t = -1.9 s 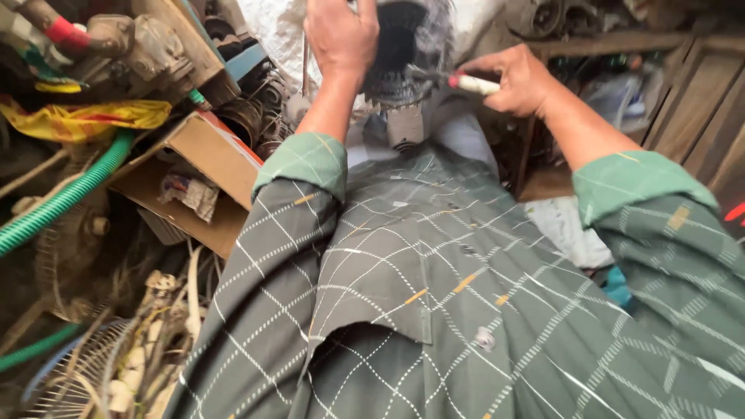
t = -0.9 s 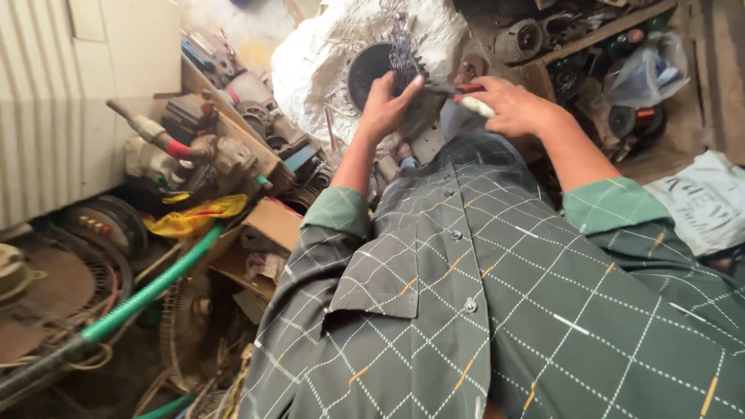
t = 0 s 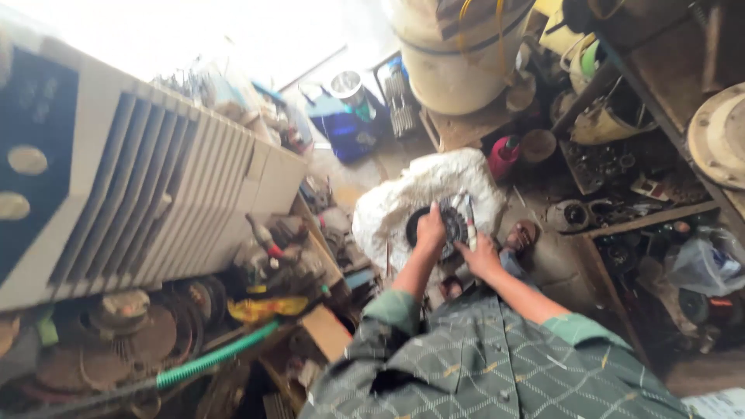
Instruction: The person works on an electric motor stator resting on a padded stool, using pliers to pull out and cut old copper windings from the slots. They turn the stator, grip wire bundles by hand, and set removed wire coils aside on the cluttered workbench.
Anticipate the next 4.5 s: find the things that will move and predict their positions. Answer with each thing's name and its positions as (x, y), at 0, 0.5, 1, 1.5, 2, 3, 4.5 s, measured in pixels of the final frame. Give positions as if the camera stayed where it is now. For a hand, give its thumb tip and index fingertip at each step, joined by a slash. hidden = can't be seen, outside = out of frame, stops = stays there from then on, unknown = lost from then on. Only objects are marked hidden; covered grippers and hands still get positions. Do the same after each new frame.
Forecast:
pliers with red and cream handles: (470, 223) (471, 228) (469, 235) (462, 231) (444, 232) (431, 233) (471, 278)
bundle of dark copper winding wire: (448, 219) (451, 217) (432, 214) (410, 236) (405, 253) (405, 262) (434, 281)
left hand: (439, 197)/(450, 222) (439, 200)/(449, 223) (416, 200)/(419, 204) (337, 229)/(351, 251) (352, 262)/(365, 272) (401, 304)/(399, 284) (425, 290)/(421, 287)
right hand: (447, 236)/(467, 223) (448, 239)/(468, 226) (448, 251)/(468, 234) (450, 254)/(453, 245) (425, 242)/(422, 238) (413, 243)/(412, 242) (479, 294)/(477, 288)

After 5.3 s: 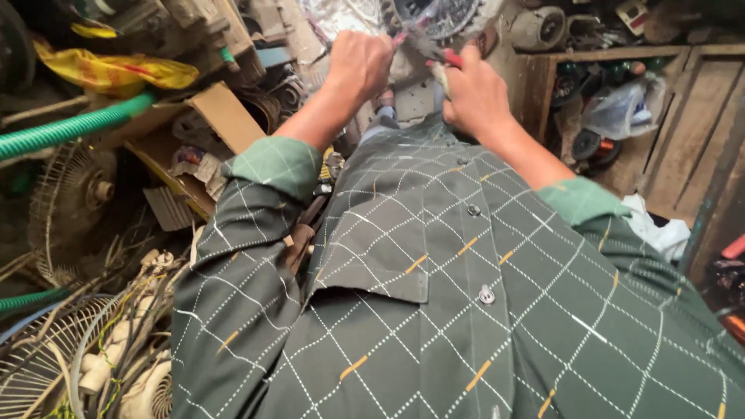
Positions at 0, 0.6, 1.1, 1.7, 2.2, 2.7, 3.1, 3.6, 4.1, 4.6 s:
pliers with red and cream handles: (436, 61) (449, 29) (596, 79) hidden hidden hidden hidden hidden hidden hidden
bundle of dark copper winding wire: (396, 41) (396, 41) (333, 14) outside outside outside outside (466, 34) (414, 54) (431, 81)
left hand: (383, 55)/(381, 58) (377, 67)/(370, 72) (308, 45)/(297, 75) outside (583, 62)/(529, 82) (514, 13)/(477, 54) (493, 19)/(459, 20) (447, 53)/(406, 49) (392, 64)/(358, 55) (403, 80)/(377, 78)
right hand: (449, 94)/(444, 74) (449, 70)/(451, 50) (529, 94)/(542, 79) (723, 117)/(741, 110) outside outside outside (503, 31)/outside (463, 86)/(452, 42) (464, 89)/(491, 52)

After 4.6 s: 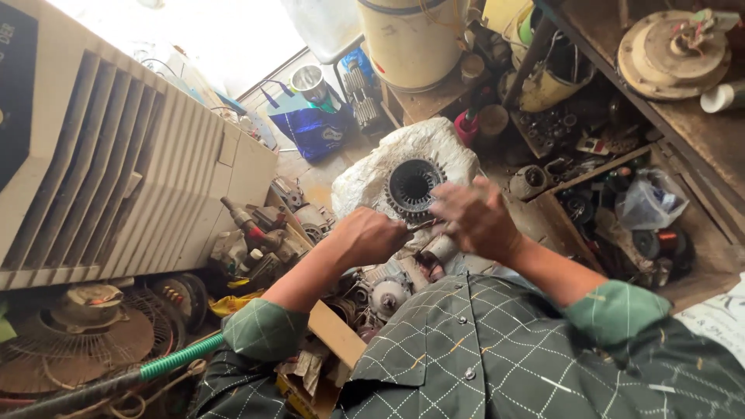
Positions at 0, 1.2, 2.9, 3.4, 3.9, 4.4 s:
bundle of dark copper winding wire: (419, 226) (490, 214) (448, 193) (556, 210) (575, 213) (561, 198)
left hand: (404, 234)/(388, 239) (480, 236)/(471, 200) (447, 227)/(435, 223) (565, 252)/(518, 227) (526, 213)/(523, 234) (425, 194)/(461, 154)
right hand: (440, 221)/(441, 195) (465, 242)/(467, 222) outside (528, 219)/(531, 210) (551, 243)/(538, 222) (528, 237)/(510, 212)

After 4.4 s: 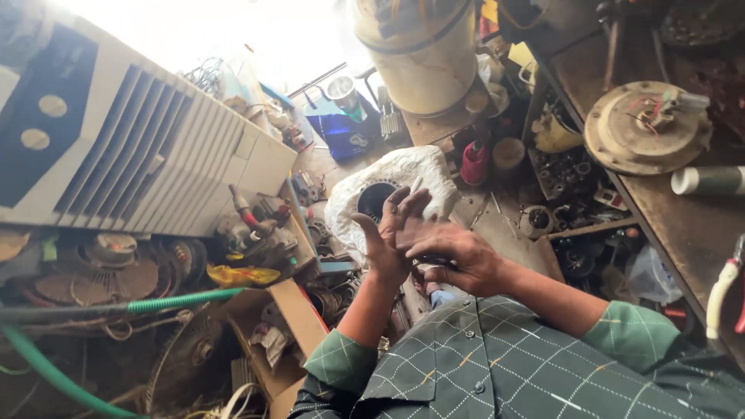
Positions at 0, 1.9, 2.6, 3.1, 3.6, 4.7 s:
bundle of dark copper winding wire: (428, 247) outside outside outside hidden hidden
left hand: (349, 216)/(407, 185) (407, 220)/(380, 215) (395, 222)/(379, 220) (394, 228)/(382, 214) (399, 219)/(390, 217) (385, 211)/(383, 213)
right hand: (426, 277)/(414, 250) outside outside outside outside outside

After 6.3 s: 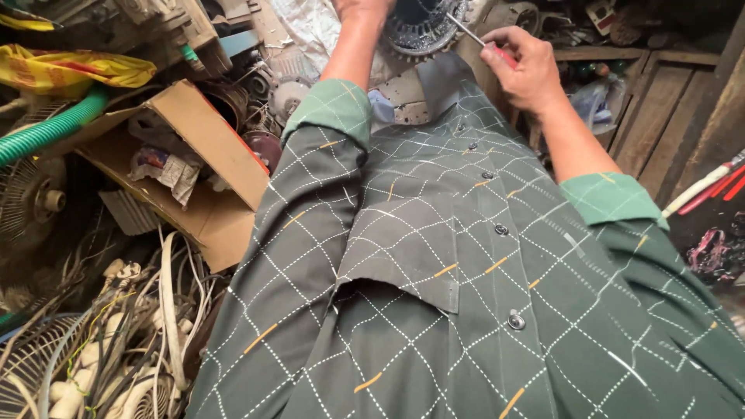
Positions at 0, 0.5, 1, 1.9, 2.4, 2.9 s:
black finned motor stator: hidden hidden (410, 10) (395, 5) outside outside
pliers with red and cream handles: (708, 186) (708, 186) (708, 186) (708, 186) (697, 193) (686, 201)
small red-handled screwdriver: (489, 49) (476, 38) (467, 49) (673, 235) hidden hidden
right hand: (482, 53)/(491, 40) (463, 41)/(489, 56) (453, 51)/(470, 57) (664, 228)/(679, 226) unknown

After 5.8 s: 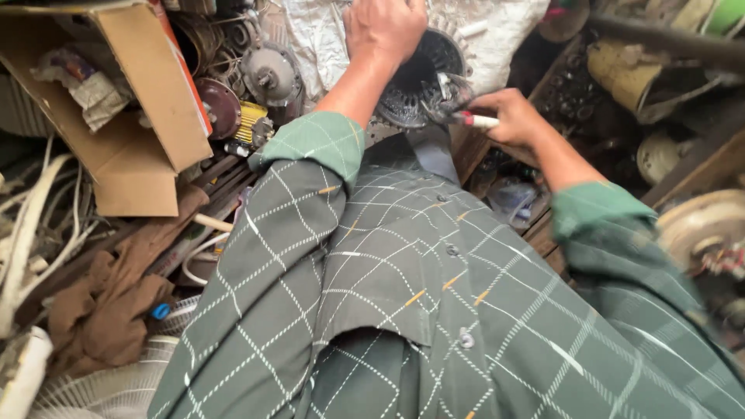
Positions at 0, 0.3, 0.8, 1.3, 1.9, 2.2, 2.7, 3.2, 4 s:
pliers with red and cream handles: (463, 119) (463, 130) (475, 125) (461, 78) (453, 69) (452, 102) (450, 116) (444, 115) (446, 110)
left hand: outside outside (447, 49)/(440, 75) (467, 50)/(456, 75) (463, 31)/(430, 63) (455, 51)/(417, 68) (431, 101)/(423, 81) (457, 73)/(452, 86) (436, 33)/(431, 55)
right hand: (475, 128)/(463, 108) (481, 148)/(466, 120) (447, 130)/(460, 124) (426, 99)/(441, 84) (421, 89)/(444, 77) (446, 118)/(462, 87) (453, 147)/(453, 125) (456, 139)/(448, 120) (457, 139)/(456, 119)

